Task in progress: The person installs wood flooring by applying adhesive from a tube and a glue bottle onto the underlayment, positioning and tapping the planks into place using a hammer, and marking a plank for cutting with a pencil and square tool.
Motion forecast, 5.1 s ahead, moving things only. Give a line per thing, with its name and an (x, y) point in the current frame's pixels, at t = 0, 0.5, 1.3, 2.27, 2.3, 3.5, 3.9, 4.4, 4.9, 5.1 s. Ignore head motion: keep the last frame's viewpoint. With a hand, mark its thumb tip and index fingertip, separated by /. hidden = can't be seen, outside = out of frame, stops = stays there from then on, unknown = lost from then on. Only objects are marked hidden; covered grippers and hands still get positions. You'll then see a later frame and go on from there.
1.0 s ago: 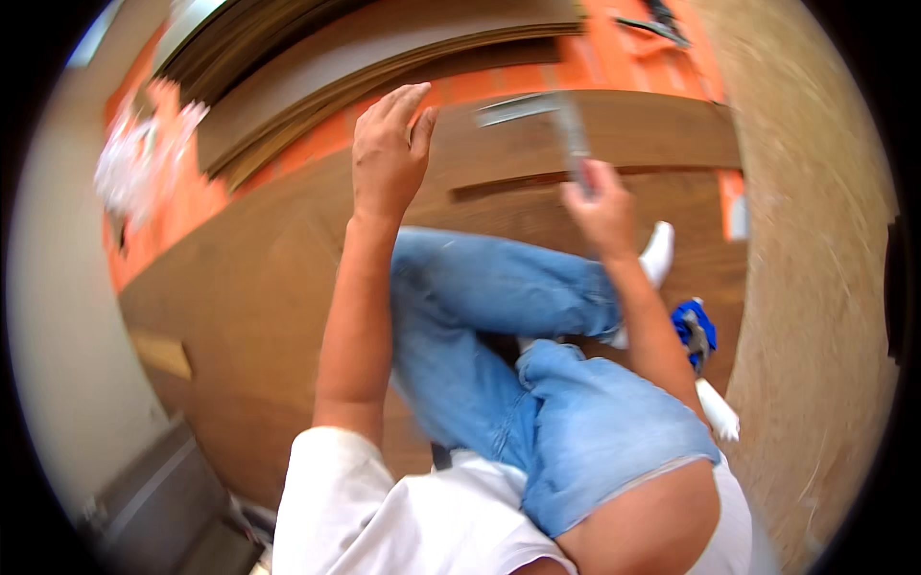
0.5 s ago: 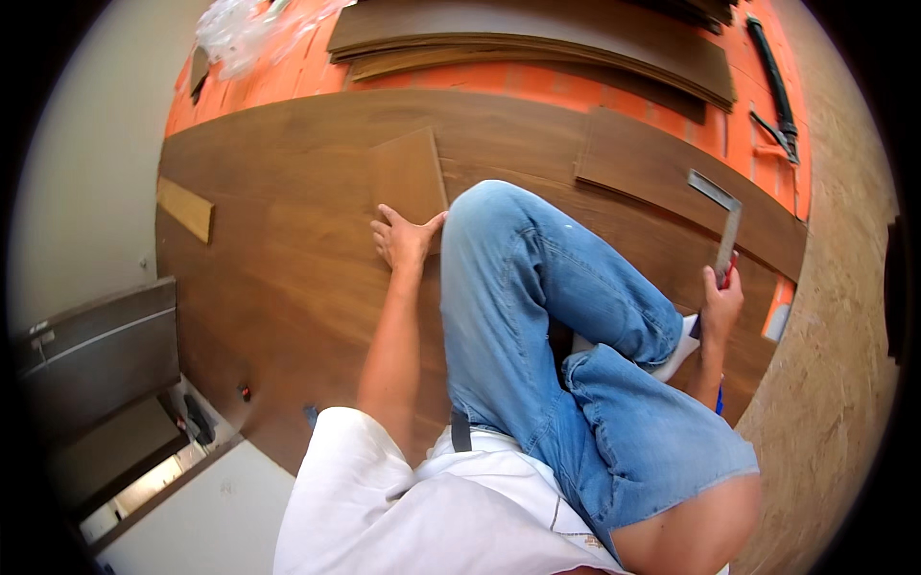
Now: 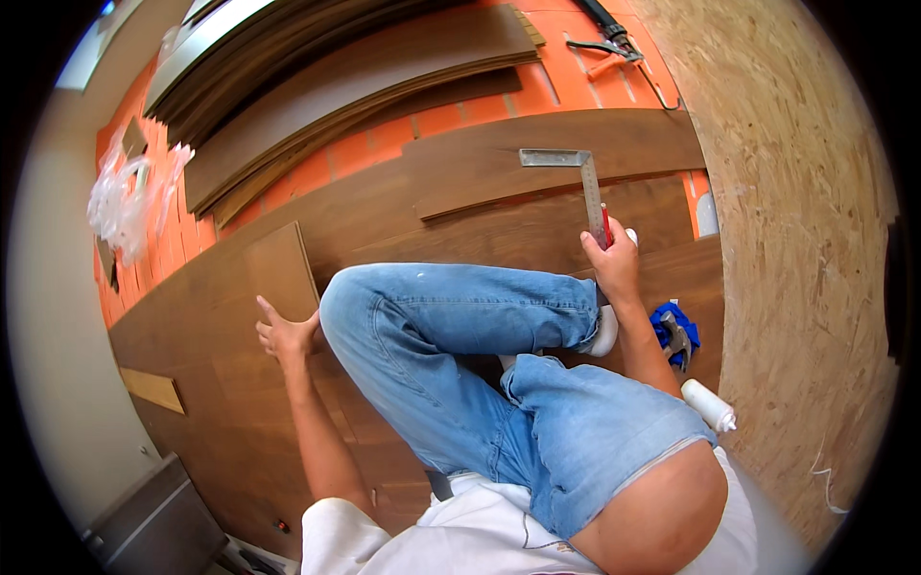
metal try square: (590, 184) (583, 153) (488, 156) (500, 164) (500, 164) (585, 154) (694, 254) (687, 266) (679, 267) (667, 272)
red pencil: (606, 227) (585, 209) (512, 194) (555, 216) (553, 215) (576, 204) (663, 290) (656, 288) (647, 276) (670, 243)
short brown plank offcut: (283, 273) (496, 152) (512, 161) (513, 163) (513, 163) (526, 162) (503, 165) (463, 158) (413, 181) (323, 206)
long brown floor plank: (558, 158) (558, 158) (558, 158) (558, 158) (558, 158) (558, 158) (587, 153) (560, 143) (567, 136) (492, 86)
left hand: (321, 307)/(256, 292) (463, 208)/(470, 123) (457, 125)/(459, 112) (460, 130)/(475, 111) (459, 130)/(475, 111) (508, 128)/(505, 111) (528, 123)/(495, 132) (488, 111)/(452, 128) (423, 111)/(418, 143) (326, 129)/(341, 148)
right hand: (586, 235)/(595, 219) (567, 208)/(584, 187) (511, 206)/(522, 199) (545, 208)/(545, 205) (544, 209)/(544, 204) (568, 208)/(584, 201) (661, 287)/(671, 293) (656, 287)/(666, 295) (646, 277)/(657, 287) (671, 245)/(676, 245)

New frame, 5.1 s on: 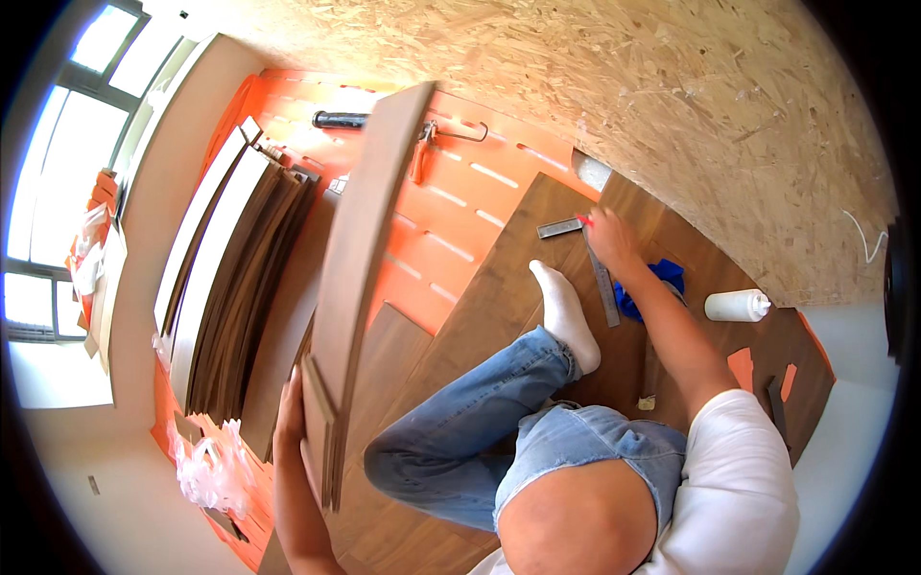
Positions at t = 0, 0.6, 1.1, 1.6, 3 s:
red pencil: (587, 221) (518, 204) (438, 189) (271, 355) hidden
short brown plank offcut: (318, 424) (400, 561) (385, 537) (328, 482) hidden
long brown floor plank: (358, 266) (288, 480) (279, 520) (247, 418) hidden
left hand: (295, 373)/(317, 373) (371, 547)/(399, 547) (334, 537)/(339, 510) (267, 450)/(301, 448) unknown
right hand: (589, 223)/(594, 216) (540, 157)/(554, 151) (413, 192)/(417, 193) (245, 360)/(256, 364) unknown

